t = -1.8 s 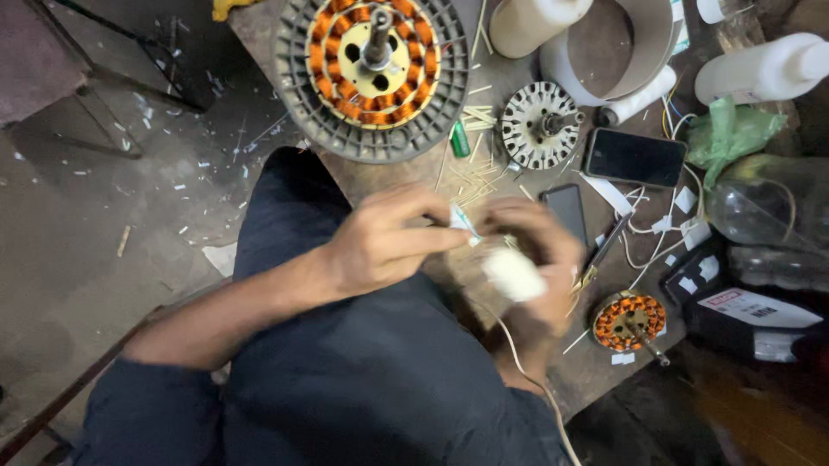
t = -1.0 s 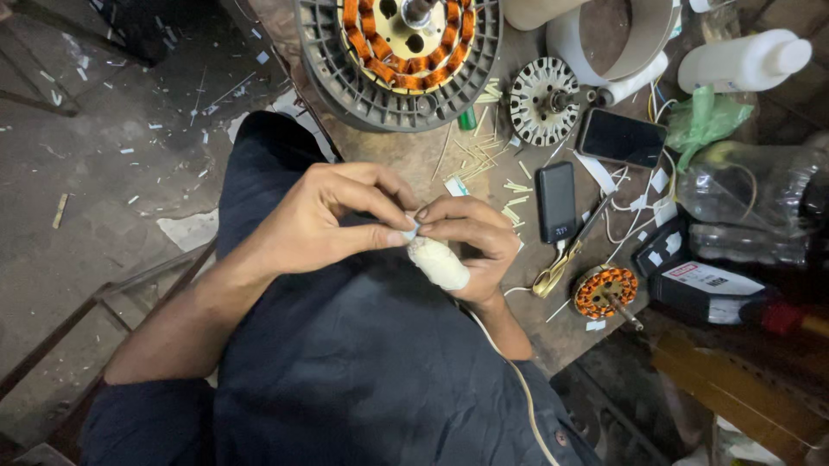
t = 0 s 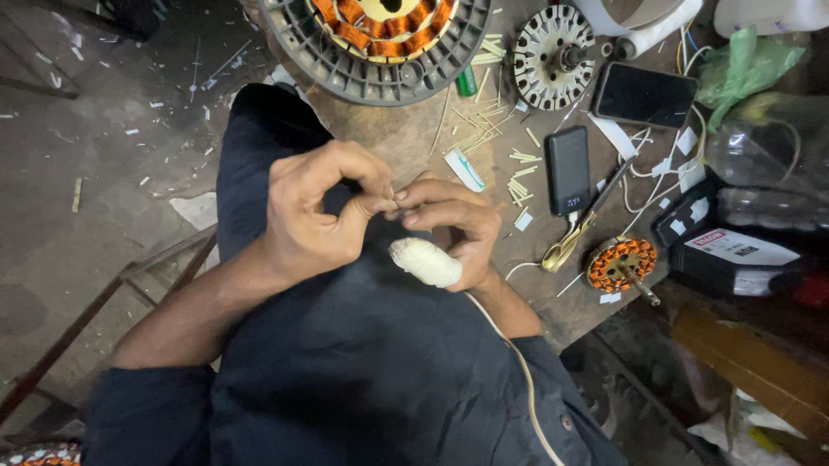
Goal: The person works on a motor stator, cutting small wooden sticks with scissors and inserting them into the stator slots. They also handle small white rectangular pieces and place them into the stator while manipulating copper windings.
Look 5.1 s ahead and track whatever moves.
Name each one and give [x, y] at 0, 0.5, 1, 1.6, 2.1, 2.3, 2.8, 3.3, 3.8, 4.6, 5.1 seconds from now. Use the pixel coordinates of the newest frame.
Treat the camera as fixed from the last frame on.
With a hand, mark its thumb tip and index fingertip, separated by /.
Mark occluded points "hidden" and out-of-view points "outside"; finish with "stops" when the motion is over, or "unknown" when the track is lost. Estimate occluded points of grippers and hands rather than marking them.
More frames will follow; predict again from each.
small white insulation paper piece: [394, 202] [342, 85] [349, 54] [344, 45] [342, 54] [341, 57] [340, 66] hidden hidden hidden hidden
left hand: [385, 181]/[372, 177] [345, 84]/[334, 73] [347, 64]/[338, 47] [324, 67]/[335, 57] [331, 73]/[316, 54] [327, 84]/[305, 65] [353, 112]/[359, 93] [249, 133]/[250, 145] [256, 95]/[251, 122] [609, 199]/[611, 199] [598, 196]/[611, 195]
right hand: [396, 255]/[407, 218] [454, 179]/[481, 141] [448, 173]/[483, 133] [456, 166]/[497, 129] [454, 168]/[495, 131] [454, 171]/[492, 134] [465, 176]/[500, 145] [493, 192]/[539, 150] [514, 198]/[563, 153] [630, 242]/[640, 220] [644, 265]/[660, 248]

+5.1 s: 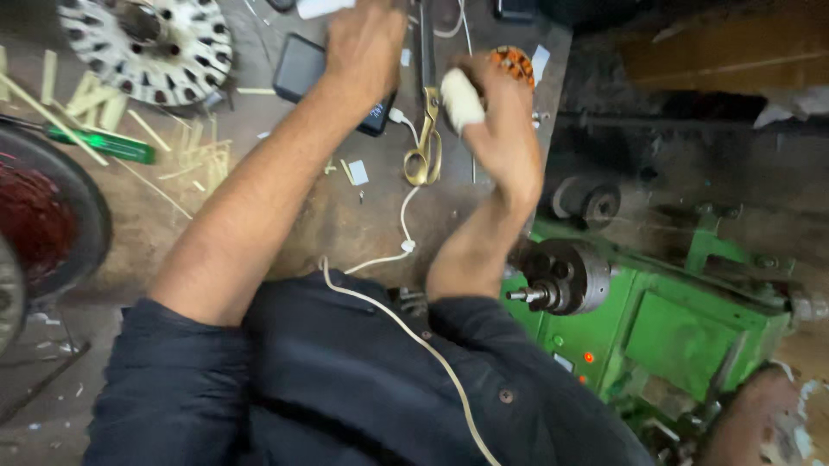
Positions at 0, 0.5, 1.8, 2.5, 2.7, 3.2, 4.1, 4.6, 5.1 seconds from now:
gold-handled scissors: [430, 106] [423, 111] [423, 171] [365, 204] [358, 241] [324, 257] [338, 257] [321, 259] [330, 255]
white paper strip with teal print: [275, 198] [275, 198] [275, 198] [274, 197] [268, 202] [260, 211] stops
small white paper rectangle: [405, 57] [351, 126] hidden hidden hidden hidden hidden hidden hidden
left hand: [380, 53]/[386, 38] [338, 127]/[341, 112] [291, 161]/[285, 113] [263, 221]/[252, 210] [257, 223]/[252, 210] [257, 220]/[253, 209] [250, 221]/[241, 206] [254, 222]/[251, 212] [248, 222]/[246, 205]
right hand: [459, 106]/[458, 66] [407, 160]/[424, 128] [422, 219]/[399, 227] [372, 254]/[360, 247] [378, 292]/[368, 274] [338, 307]/[331, 268] [350, 302]/[337, 273] [328, 302]/[323, 267] [341, 295]/[335, 281]

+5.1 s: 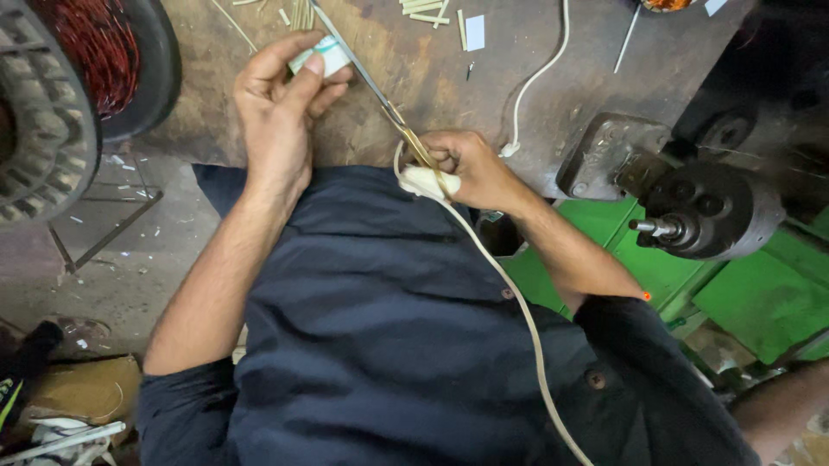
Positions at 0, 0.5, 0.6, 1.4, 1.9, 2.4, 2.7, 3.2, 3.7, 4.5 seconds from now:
gold-handled scissors: [403, 129] [394, 132] [394, 133] [393, 135] [393, 133] [393, 130] [393, 132] [391, 134] [390, 129] [605, 30]
white paper strip with teal print: [324, 57] [342, 63] [345, 69] [339, 59] [340, 56] [331, 49] [338, 54] [337, 57] [326, 63] [335, 69]
left hand: [316, 59]/[316, 33] [327, 73]/[324, 55] [333, 77]/[332, 59] [325, 67]/[317, 49] [325, 67]/[316, 54] [319, 63]/[310, 39] [325, 69]/[313, 45] [324, 68]/[314, 52] [321, 68]/[311, 58] [323, 66]/[318, 53]
right hand: [411, 181]/[406, 163] [395, 193]/[401, 154] [398, 191]/[398, 149] [397, 191]/[409, 154] [394, 184]/[397, 155] [402, 191]/[410, 149] [395, 191]/[406, 155] [392, 188]/[396, 156] [401, 179]/[401, 167] [562, 65]/[608, 46]

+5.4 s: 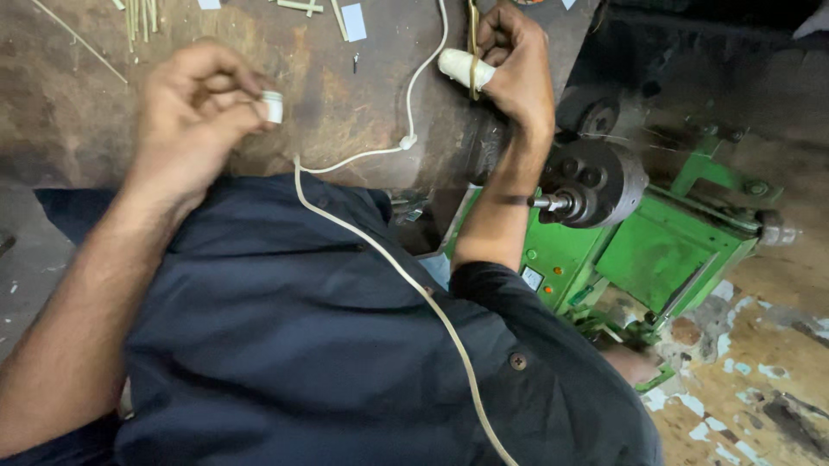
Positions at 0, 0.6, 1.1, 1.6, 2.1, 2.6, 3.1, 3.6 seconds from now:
gold-handled scissors: [474, 19] [459, 10] [468, 8] [460, 2] outside stops
white paper strip with teal print: [271, 106] hidden hidden hidden [55, 202] outside outside hidden
left hand: [261, 103]/[257, 91] [468, 101]/[479, 58] [462, 111]/[478, 65] [432, 107]/[436, 73] [64, 217]/[32, 176] outside outside outside
right hand: [445, 62]/[483, 44] [453, 66]/[471, 47] [453, 82]/[471, 46] [459, 78]/[481, 43] [129, 245]/[92, 198] outside outside outside

